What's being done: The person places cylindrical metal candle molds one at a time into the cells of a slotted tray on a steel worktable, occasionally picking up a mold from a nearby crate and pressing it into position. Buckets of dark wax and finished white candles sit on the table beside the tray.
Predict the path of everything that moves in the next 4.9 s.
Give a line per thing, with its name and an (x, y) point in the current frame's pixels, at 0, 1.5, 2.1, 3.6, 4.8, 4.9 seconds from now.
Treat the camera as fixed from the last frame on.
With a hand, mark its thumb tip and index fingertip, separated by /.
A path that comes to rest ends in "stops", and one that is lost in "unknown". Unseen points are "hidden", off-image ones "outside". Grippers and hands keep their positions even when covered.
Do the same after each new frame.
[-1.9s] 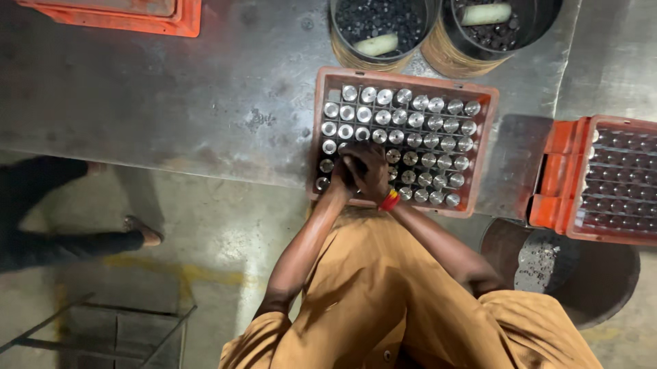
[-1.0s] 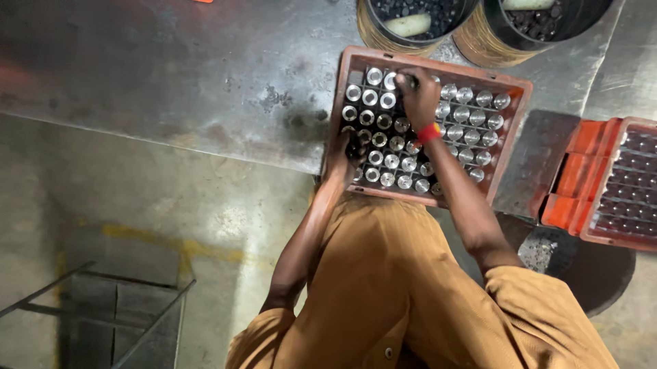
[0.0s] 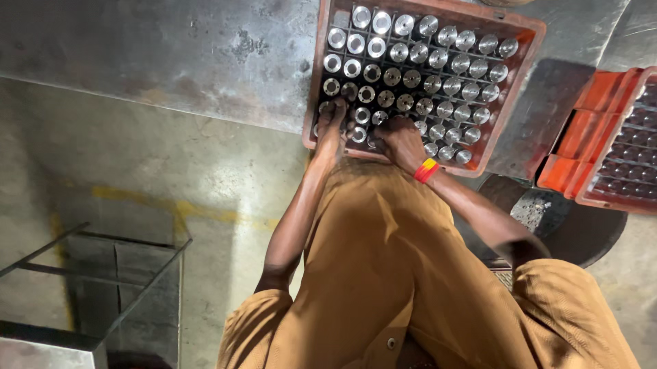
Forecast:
handful of small dark pieces: (344, 121) (350, 118) hidden (341, 108) (321, 107) (303, 94)
left hand: (342, 103)/(344, 104) (346, 98)/(356, 104) (372, 100)/(377, 99) (341, 86)/(350, 94) (314, 89)/(321, 88) (302, 81)/(312, 80)
right hand: (376, 142)/(376, 133) (392, 106)/(395, 97) (378, 110)/(377, 98) (387, 64)/(385, 52) (403, 13)/(407, 10) (435, 19)/(433, 15)

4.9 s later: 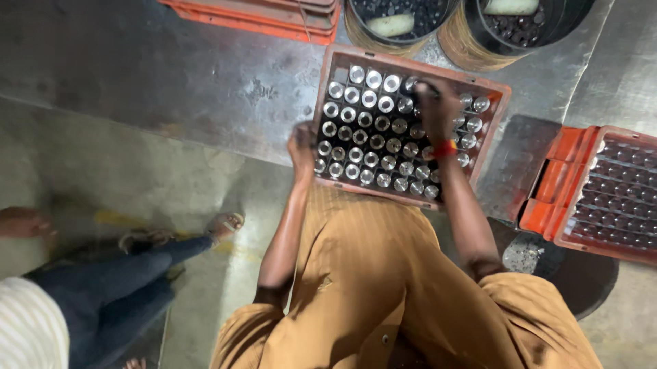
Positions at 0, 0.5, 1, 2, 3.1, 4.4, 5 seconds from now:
handful of small dark pieces: (306, 134) (285, 153) (281, 142) hidden hidden (359, 145) (313, 143)
left hand: (306, 123)/(314, 123) (274, 135)/(284, 134) (280, 134)/(277, 129) (369, 135)/(372, 122) (373, 150)/(374, 130) (368, 145)/(369, 141) (325, 144)/(312, 136)
right hand: (421, 78)/(419, 75) (463, 124)/(462, 126) (472, 130)/(500, 121) (368, 143)/(366, 139) (373, 152)/(366, 145) (395, 138)/(398, 130) (444, 90)/(444, 87)

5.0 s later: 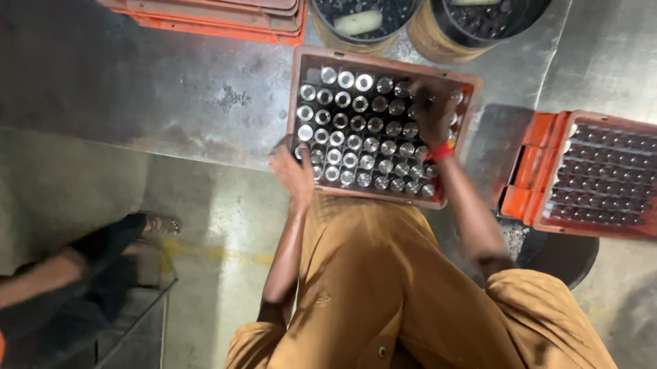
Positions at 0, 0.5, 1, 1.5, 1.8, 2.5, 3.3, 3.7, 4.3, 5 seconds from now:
handful of small dark pieces: (292, 146) (272, 144) (268, 144) (272, 143) (283, 144) (343, 162) (335, 168) (332, 171) (342, 172) (340, 175)
left hand: (304, 146)/(290, 139) (279, 139)/(267, 138) (276, 135)/(262, 137) (279, 137)/(268, 138) (298, 142)/(289, 134) (342, 142)/(347, 147) (362, 153)/(366, 154) (332, 155)/(337, 156) (349, 159)/(354, 149) (338, 158)/(341, 156)
right hand: (417, 85)/(417, 82) (423, 29)/(433, 24) outside outside (471, 51)/(456, 66) (382, 140)/(387, 128) (362, 168)/(363, 150) (370, 167)/(373, 162) (374, 160)/(382, 149) (365, 180)/(369, 176)

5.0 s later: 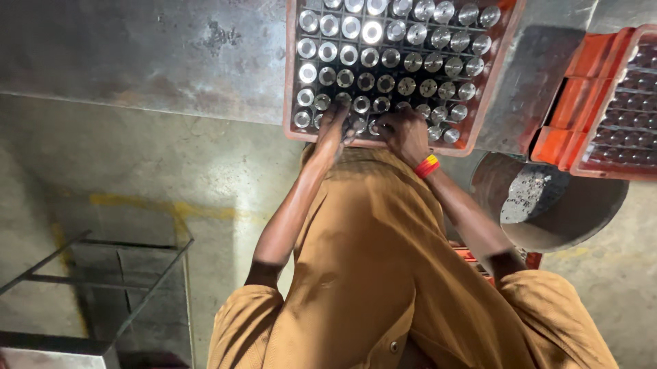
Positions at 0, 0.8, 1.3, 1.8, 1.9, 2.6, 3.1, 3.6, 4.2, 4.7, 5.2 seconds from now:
handful of small dark pieces: (349, 124) (362, 124) (369, 125) (376, 126) (382, 128) (387, 124) (387, 121) (386, 117) (384, 113) (388, 115) (392, 120)
left hand: (347, 105)/(350, 102) (361, 103)/(366, 110) (397, 110)/(401, 108) (376, 107)/(380, 109) (385, 109)/(388, 114) (392, 109)/(396, 110) (391, 107)/(395, 107) (425, 123)/(427, 114) (381, 95)/(390, 102) (380, 102)/(395, 102) (387, 102)/(392, 106)
right hand: (378, 129)/(382, 124) (393, 132)/(394, 128) (403, 122)/(403, 115) (403, 132)/(410, 130) (406, 130)/(410, 123) (425, 127)/(428, 122) (426, 129)/(423, 122) (430, 124)/(428, 115) (445, 132)/(442, 125) (450, 140)/(437, 137) (446, 135)/(444, 130)

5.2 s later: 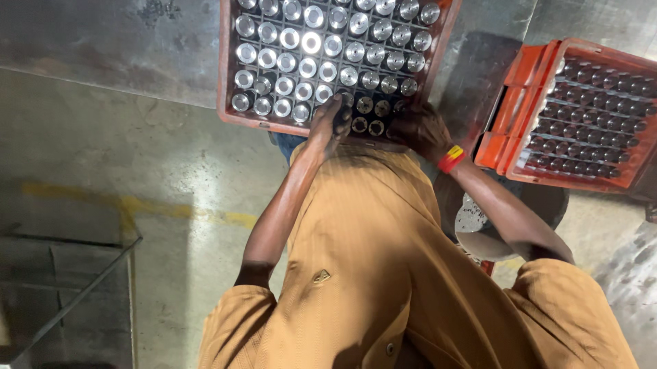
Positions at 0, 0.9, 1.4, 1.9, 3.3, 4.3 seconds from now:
left hand: (339, 98)/(344, 102) (332, 102)/(337, 96) (281, 74)/(332, 72) (285, 76)/(331, 81) (271, 73)/(325, 60) (260, 57)/(316, 56)
right hand: (397, 135)/(395, 131) (356, 106)/(358, 98) (356, 97)/(355, 93) (353, 93)/(359, 85) (365, 58)/(371, 53) (373, 35)/(375, 29)

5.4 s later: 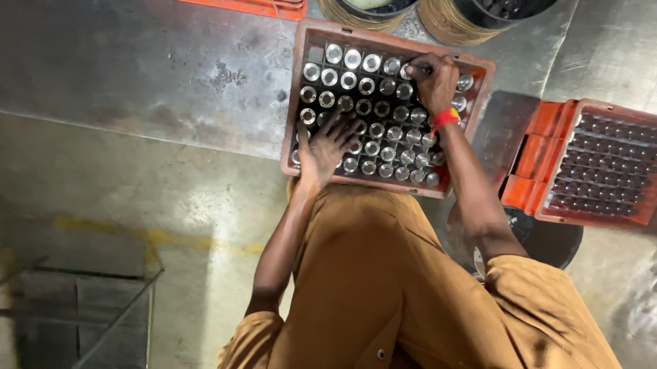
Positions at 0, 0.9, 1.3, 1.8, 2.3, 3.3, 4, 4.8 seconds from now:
left hand: (298, 122)/(341, 108) (282, 114)/(267, 119) (278, 110)/(263, 117) (276, 109)/(263, 118) (273, 110)/(261, 115) (280, 119)/(278, 114) (284, 117)/(279, 109) (393, 120)/(382, 88)
right hand: (407, 67)/(415, 63) (432, 11)/outside outside outside unknown

